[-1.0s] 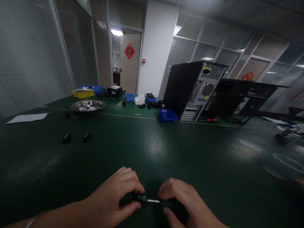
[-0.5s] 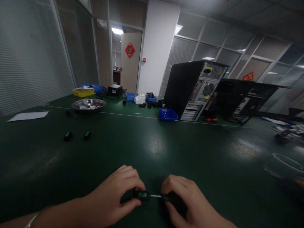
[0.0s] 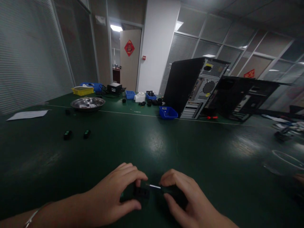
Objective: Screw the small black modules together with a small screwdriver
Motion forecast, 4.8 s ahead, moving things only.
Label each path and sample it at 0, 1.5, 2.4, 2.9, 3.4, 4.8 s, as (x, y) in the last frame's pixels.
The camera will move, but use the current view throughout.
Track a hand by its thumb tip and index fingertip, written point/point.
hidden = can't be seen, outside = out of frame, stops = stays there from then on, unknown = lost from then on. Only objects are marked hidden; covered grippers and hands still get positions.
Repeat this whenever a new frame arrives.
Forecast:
small screwdriver with dark green handle: (165, 189) (153, 192) (169, 192) (154, 192) (149, 180) (149, 180)
small black module: (142, 193) (142, 197) (142, 193) (138, 199) (138, 203) (139, 203)
tiny green circuit board: hidden hidden (155, 184) (145, 200) (140, 202) (139, 202)
left hand: (138, 208)/(145, 188) (135, 190)/(139, 194) (135, 208)/(145, 190) (130, 206)/(145, 193) (138, 221)/(144, 201) (139, 218)/(145, 198)
right hand: (169, 196)/(162, 193) (197, 182)/(185, 193) (158, 189)/(153, 184) (150, 208)/(142, 201) (145, 212)/(136, 203) (144, 213)/(135, 200)

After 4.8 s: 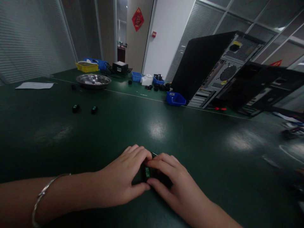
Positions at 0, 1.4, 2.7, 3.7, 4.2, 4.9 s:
small screwdriver with dark green handle: (156, 155) (168, 162) (197, 168) (169, 173) (168, 176) (166, 172)
small black module: (146, 172) (114, 113) stops
small black module: (76, 108) hidden (153, 171) (152, 173) (152, 173) (151, 169)
tiny green circuit board: (147, 172) (114, 111) stops
left hand: (145, 184)/(152, 169) (81, 106)/(80, 109) (147, 177)/(160, 171) (149, 178)/(157, 175) (149, 178)/(158, 176) (151, 174)/(154, 174)
right hand: (150, 180)/(143, 169) (169, 166)/(165, 163) (181, 157)/(194, 178) (171, 175)/(159, 174) (171, 176)/(158, 175) (167, 174)/(156, 171)

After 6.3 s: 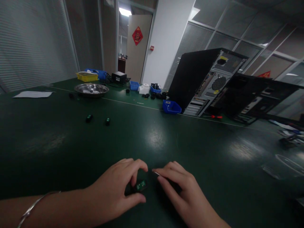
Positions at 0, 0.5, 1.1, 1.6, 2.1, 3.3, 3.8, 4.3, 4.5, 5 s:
small screwdriver with dark green handle: (166, 179) (169, 169) (168, 174) (160, 182) (161, 182) (154, 183) (152, 182) (152, 181) (152, 182) (156, 179)
small black module: (140, 187) (142, 194) (141, 181) (142, 180) (142, 180) (139, 181) (139, 180) (139, 179) (140, 181) (140, 178)
left hand: (140, 200)/(147, 176) (134, 194)/(154, 193) (137, 192)/(144, 180) (137, 183)/(143, 180) (137, 182)/(150, 176) (139, 184)/(146, 187) (139, 183)/(143, 189) (138, 183)/(145, 187) (138, 183)/(147, 187) (141, 183)/(148, 183)
right hand: (160, 177)/(149, 176) (167, 175)/(158, 161) (164, 174)/(153, 166) (163, 186)/(151, 184) (160, 183)/(149, 182) (157, 186)/(145, 185) (157, 185)/(145, 183) (159, 185)/(146, 181) (160, 186)/(146, 182) (160, 182)/(148, 179)

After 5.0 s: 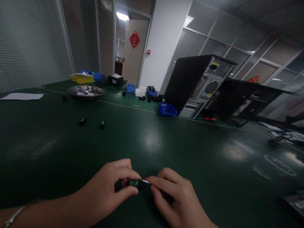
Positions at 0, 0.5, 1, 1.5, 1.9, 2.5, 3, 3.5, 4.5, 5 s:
small screwdriver with dark green handle: (150, 184) (158, 180) (159, 180) (160, 180) (161, 180) (162, 178) (162, 177) (162, 179) (158, 182) (157, 187)
small black module: (134, 184) (136, 193) (137, 196) (139, 197) (138, 200) (109, 125) (63, 118) stops
small black module: (83, 122) (83, 122) (83, 122) (83, 122) (83, 122) (83, 122) (83, 122) (82, 119) (136, 189) (134, 190)
tiny green circuit board: (83, 120) (83, 120) (83, 120) (83, 120) (83, 120) (83, 120) (83, 120) (97, 138) (137, 188) (135, 189)
left hand: (135, 189)/(143, 188) (131, 195)/(146, 194) (131, 198)/(138, 202) (134, 200)/(144, 208) (132, 202)/(142, 203) (107, 130)/(111, 125) (64, 115)/(64, 115) (84, 117)/(86, 117) (126, 194)/(132, 196) (128, 197)/(140, 193)
right hand: (155, 187)/(142, 184) (156, 182)/(146, 178) (156, 182)/(146, 179) (156, 182)/(146, 180) (156, 180)/(148, 179) (157, 178)/(149, 174) (158, 178)/(149, 175) (157, 179)/(149, 177) (155, 186)/(145, 176) (157, 191)/(144, 184)

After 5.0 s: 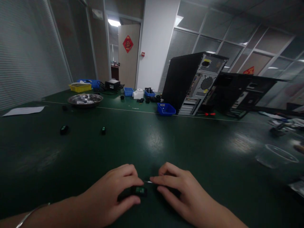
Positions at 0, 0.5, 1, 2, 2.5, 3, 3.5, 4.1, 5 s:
small screwdriver with dark green handle: (161, 186) (155, 189) (155, 189) (159, 183) (161, 181) (159, 187) (154, 189) (158, 182) (161, 180)
small black module: (138, 191) (136, 188) (137, 188) (135, 192) (137, 200) (135, 182) (137, 185) (139, 187) (141, 187)
tiny green circuit board: (140, 189) (137, 187) (137, 187) (136, 191) (137, 199) (136, 181) (138, 185) (134, 188) (131, 195)
left hand: (134, 198)/(145, 193) (134, 192)/(142, 193) (135, 193)/(142, 196) (130, 186)/(144, 185) (129, 198)/(146, 196) (128, 186)/(138, 176) (133, 187)/(140, 186) (131, 196)/(145, 184) (121, 193)/(130, 196)
right hand: (161, 189)/(147, 184) (158, 193)/(144, 189) (157, 194)/(143, 189) (157, 187)/(146, 180) (159, 185)/(147, 178) (158, 190)/(146, 187) (157, 193)/(144, 188) (158, 187)/(147, 182) (159, 181)/(150, 174)

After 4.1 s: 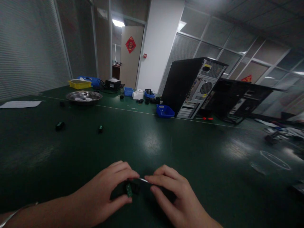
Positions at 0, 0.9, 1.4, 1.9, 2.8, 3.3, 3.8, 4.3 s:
small screwdriver with dark green handle: (153, 184) (156, 182) (150, 182) (148, 181) (144, 181) stops
small black module: (133, 188) (136, 189) (136, 189) (136, 189) hidden hidden hidden (136, 204)
tiny green circuit board: (129, 189) (125, 196) hidden hidden (143, 197) (141, 192) (146, 192) (147, 191)
left hand: (125, 198)/(140, 186) (114, 194)/(123, 198) (130, 220)/outside unknown
right hand: (153, 189)/(142, 184) (155, 184)/(146, 176) outside/(133, 202) (141, 211)/(143, 216) (147, 196)/(140, 191) (145, 198)/(141, 197) (147, 199)/(144, 195) (148, 200)/(146, 194)

